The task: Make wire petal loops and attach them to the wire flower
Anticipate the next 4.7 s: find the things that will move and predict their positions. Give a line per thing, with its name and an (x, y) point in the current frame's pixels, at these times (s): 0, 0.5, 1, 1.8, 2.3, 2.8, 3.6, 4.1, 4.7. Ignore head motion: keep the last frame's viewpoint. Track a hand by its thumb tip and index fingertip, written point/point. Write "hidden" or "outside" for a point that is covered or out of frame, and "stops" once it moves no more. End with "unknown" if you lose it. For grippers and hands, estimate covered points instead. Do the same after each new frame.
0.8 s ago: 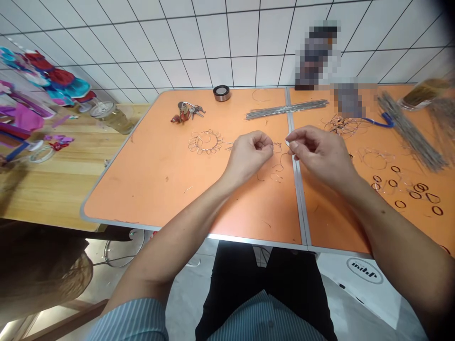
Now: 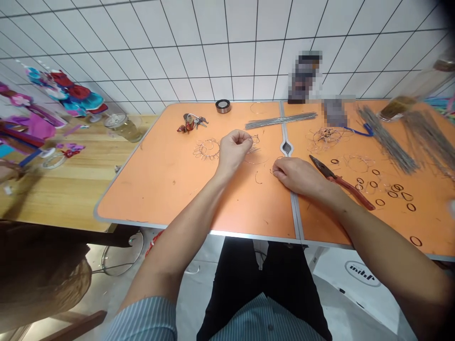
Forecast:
small looped wire flower: (255, 143) (250, 138) (241, 132) (236, 128) (229, 141) (237, 160) (242, 171) stops
left hand: (250, 143)/(250, 143) (246, 139)/(246, 139) (236, 134)/(235, 135) (231, 130)/(230, 130) (228, 133)/(227, 131) (234, 155)/(234, 154) (254, 141)/(253, 147) (254, 146)/(254, 146) (255, 149)/(253, 148)
right hand: (277, 170)/(278, 176) (288, 159)/(286, 157) (286, 165)/(281, 167) (272, 159)/(268, 164) (256, 155)/(258, 160) (262, 150)/(261, 153) (258, 146)/(256, 147) stops

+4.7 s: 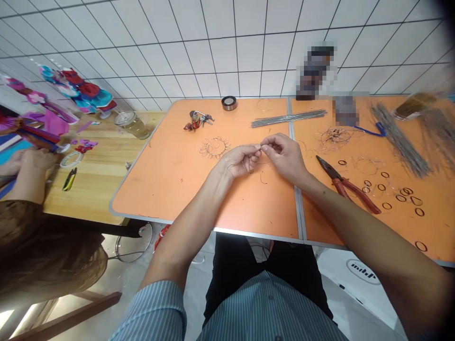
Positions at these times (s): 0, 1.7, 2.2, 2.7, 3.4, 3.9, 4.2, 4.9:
thin curved binding wire: hidden (276, 159) (277, 160) (274, 156) (268, 150) (270, 148) stops
right hand: (264, 147)/(262, 147) (291, 150)/(293, 153) (295, 149)/(294, 154) (291, 137)/(290, 142) (267, 146)/(272, 147) (270, 144)/(274, 147) stops

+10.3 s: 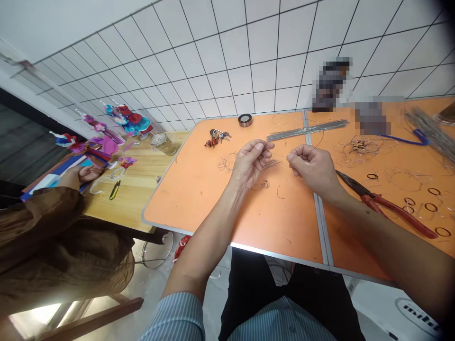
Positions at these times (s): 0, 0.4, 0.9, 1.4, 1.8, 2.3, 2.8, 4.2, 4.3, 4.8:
thin curved binding wire: (287, 157) (286, 157) (287, 157) (287, 157) (288, 157) (287, 157) (287, 156) (288, 161) (289, 162) (286, 169)
left hand: (264, 142)/(264, 145) (264, 143)/(264, 145) (266, 141)/(264, 145) (267, 142)/(264, 145) (267, 142)/(264, 145) (269, 143)/(267, 147) (279, 150)/(276, 152) (265, 151)/(267, 155) (264, 153)/(266, 156) (262, 160)/(263, 164)
right hand: (287, 159)/(291, 162) (288, 158)/(292, 161) (287, 158)/(292, 161) (288, 158)/(293, 161) (289, 158)/(294, 161) (287, 158)/(292, 161) (287, 157)/(292, 161) (290, 155)/(292, 153) (290, 155)/(292, 152) (291, 157)/(292, 159)

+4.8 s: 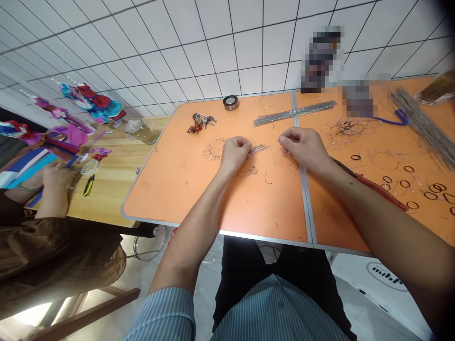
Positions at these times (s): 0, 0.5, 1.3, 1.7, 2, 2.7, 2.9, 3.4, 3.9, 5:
thin curved binding wire: (274, 153) (273, 158) (273, 158) (274, 159) (274, 158) (275, 152) (277, 151) (276, 155) (272, 159) (266, 161)
bunch of short straight wires: (258, 149) (258, 149) (258, 149) (258, 149) (258, 149) (258, 149) (258, 149) (259, 146) (249, 140) (244, 145)
left hand: (250, 145)/(250, 149) (251, 148)/(248, 153) (252, 150)/(245, 155) (251, 150)/(246, 158) (251, 149)/(247, 156) (253, 147)/(251, 146) (253, 149)/(253, 145) (255, 147)/(254, 149) (242, 139)/(243, 143) (245, 172)/(248, 174)
right hand: (279, 140)/(280, 143) (280, 146)/(278, 147) (281, 148)/(279, 144) (282, 147)/(279, 144) (283, 146)/(280, 143) (287, 141)/(283, 140) (289, 138)/(285, 138) (288, 140)/(284, 140) (284, 145)/(280, 144) (283, 142)/(280, 139)

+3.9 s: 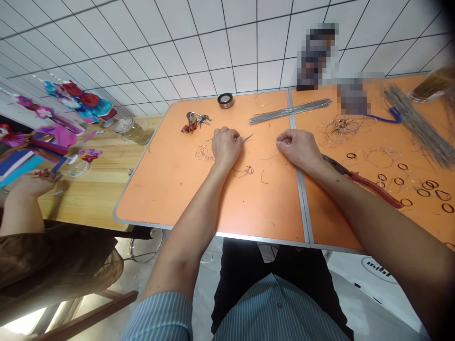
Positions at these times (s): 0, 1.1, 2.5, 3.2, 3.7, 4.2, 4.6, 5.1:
small looped wire flower: (247, 170) (248, 170) (262, 168) (261, 169) (257, 175) (249, 176) (247, 176) (253, 174)
left hand: (238, 139)/(239, 142) (242, 172)/(244, 174) (262, 169)/(260, 171) (259, 164)/(258, 169) (257, 171)/(255, 176) (252, 165)/(244, 169) (252, 164)/(245, 169) (254, 166)/(252, 172)
right hand: (280, 144)/(277, 143) (280, 141)/(276, 138) (263, 166)/(265, 168) (266, 164)/(264, 168) (260, 171)/(259, 172) (258, 172)/(255, 175) (256, 175)/(251, 180) (256, 168)/(254, 167)

